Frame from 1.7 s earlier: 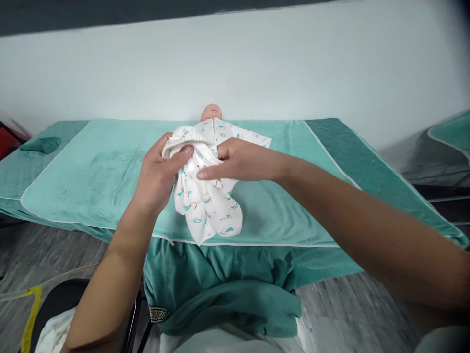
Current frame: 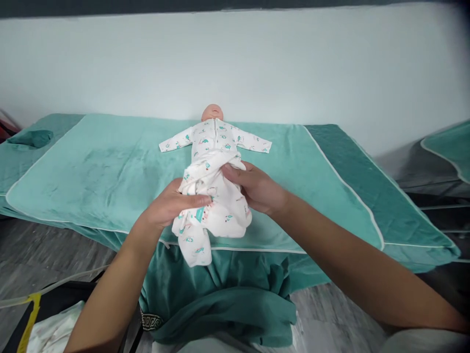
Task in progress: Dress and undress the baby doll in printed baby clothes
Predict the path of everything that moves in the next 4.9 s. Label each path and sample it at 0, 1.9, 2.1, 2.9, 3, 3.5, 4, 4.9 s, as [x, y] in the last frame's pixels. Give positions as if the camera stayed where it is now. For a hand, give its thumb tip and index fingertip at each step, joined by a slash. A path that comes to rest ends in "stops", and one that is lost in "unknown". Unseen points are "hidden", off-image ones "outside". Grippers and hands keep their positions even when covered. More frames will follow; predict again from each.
white printed baby pants: [211, 201] [232, 212] [233, 205] [226, 176] [226, 173] [217, 175] [213, 178] [213, 179]
left hand: [209, 197]/[212, 182] [238, 192]/[240, 188] [243, 186]/[242, 182] [226, 155]/[231, 154] [227, 154]/[231, 154] [220, 156]/[216, 155] [205, 158]/[203, 158] [208, 164]/[206, 164]
right hand: [220, 165]/[209, 177] [239, 196]/[231, 202] unknown

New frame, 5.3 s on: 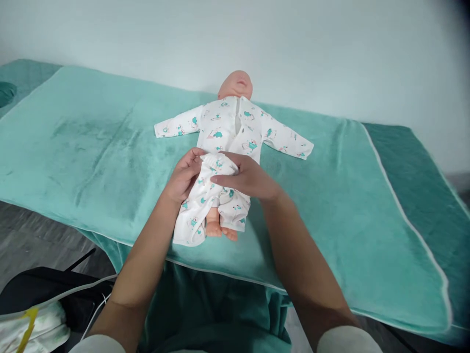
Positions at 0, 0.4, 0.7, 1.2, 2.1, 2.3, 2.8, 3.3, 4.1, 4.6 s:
white printed baby pants: [209, 194] [221, 195] [213, 196] [221, 196] [223, 196] [224, 193] [222, 192] [221, 197] [234, 226] [224, 230]
left hand: [209, 160]/[205, 158] [226, 182]/[221, 169] [209, 168]/[200, 165] [224, 190]/[217, 171] [229, 186]/[222, 172] [221, 175]/[215, 168] [223, 177]/[214, 172] [219, 179]/[209, 172] [231, 233]/[224, 229] [205, 245]/[201, 240]
right hand: [211, 177]/[216, 170] [231, 155]/[231, 156] [216, 190]/[214, 169] [227, 168]/[226, 164] [227, 168]/[227, 162] [226, 167]/[224, 160] [220, 183]/[219, 174] [217, 191]/[214, 173] [228, 204]/[219, 199] [222, 208]/[220, 206]

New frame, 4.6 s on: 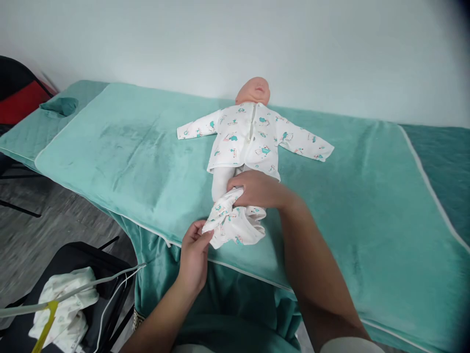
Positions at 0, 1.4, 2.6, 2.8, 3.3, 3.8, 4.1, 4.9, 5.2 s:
white printed baby pants: [234, 219] [226, 203] [227, 197] [228, 195] [228, 193] [231, 194] stops
white printed baby shirt: [248, 137] [248, 137] [248, 137] [248, 137] [248, 137] [248, 137] [249, 132] [276, 133] [284, 137]
left hand: [215, 227]/[212, 225] [207, 179]/[206, 173] [217, 210]/[219, 213] [218, 211]/[216, 213] [209, 183]/[208, 188] [198, 173]/[197, 174] [214, 157]/[212, 152] [200, 139]/[199, 146] [184, 152]/[180, 148]
right hand: [232, 200]/[231, 198] [227, 195]/[225, 187] [230, 188]/[224, 175] [231, 188]/[224, 176] [231, 189]/[228, 179] [241, 170]/[242, 172] [270, 152]/[277, 157] [287, 147]/[288, 155] [317, 167]/[322, 172]

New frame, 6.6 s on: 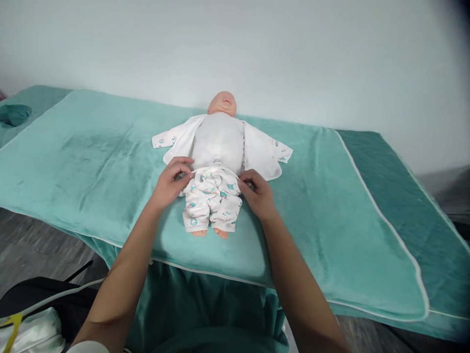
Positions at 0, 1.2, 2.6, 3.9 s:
white printed baby pants: [213, 196] [213, 186] [209, 187] [208, 183]
left hand: [196, 175]/[191, 178] [197, 158]/[193, 155] [192, 150]/[190, 147] [194, 143]/[192, 147]
right hand: [237, 181]/[239, 183] [237, 166]/[241, 160] [239, 153]/[242, 153] [235, 146]/[239, 153]

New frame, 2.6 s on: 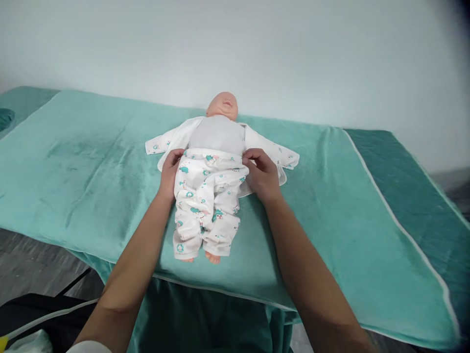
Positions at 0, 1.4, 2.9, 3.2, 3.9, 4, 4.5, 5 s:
right hand: [241, 161]/[244, 160] [237, 152]/[241, 160] [228, 160]/[234, 154] [234, 153]/[237, 153] [239, 152]/[246, 153] [238, 153]/[243, 152] stops

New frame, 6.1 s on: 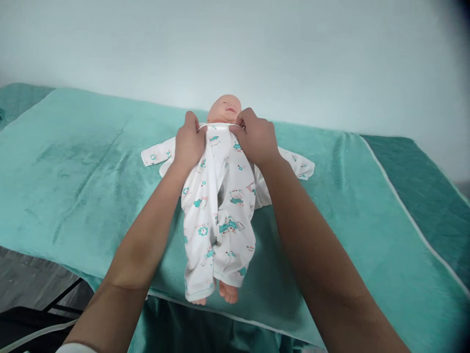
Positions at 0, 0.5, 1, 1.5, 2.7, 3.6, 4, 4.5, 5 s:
left hand: [213, 124]/[202, 125] [207, 132]/[206, 138] [197, 131]/[196, 134] [194, 142]/[199, 141] [245, 147]/[240, 136] [243, 141]/[247, 140] [237, 137]/[247, 133] [246, 138]/[247, 137] [246, 130]/[247, 125]
right hand: [229, 129]/[235, 128] [232, 135]/[239, 142] [233, 130]/[240, 133] [248, 144]/[241, 139] [241, 162]/[247, 164] [245, 159]/[250, 165] [240, 162]/[242, 165] [247, 157]/[247, 164] [248, 157]/[246, 161]

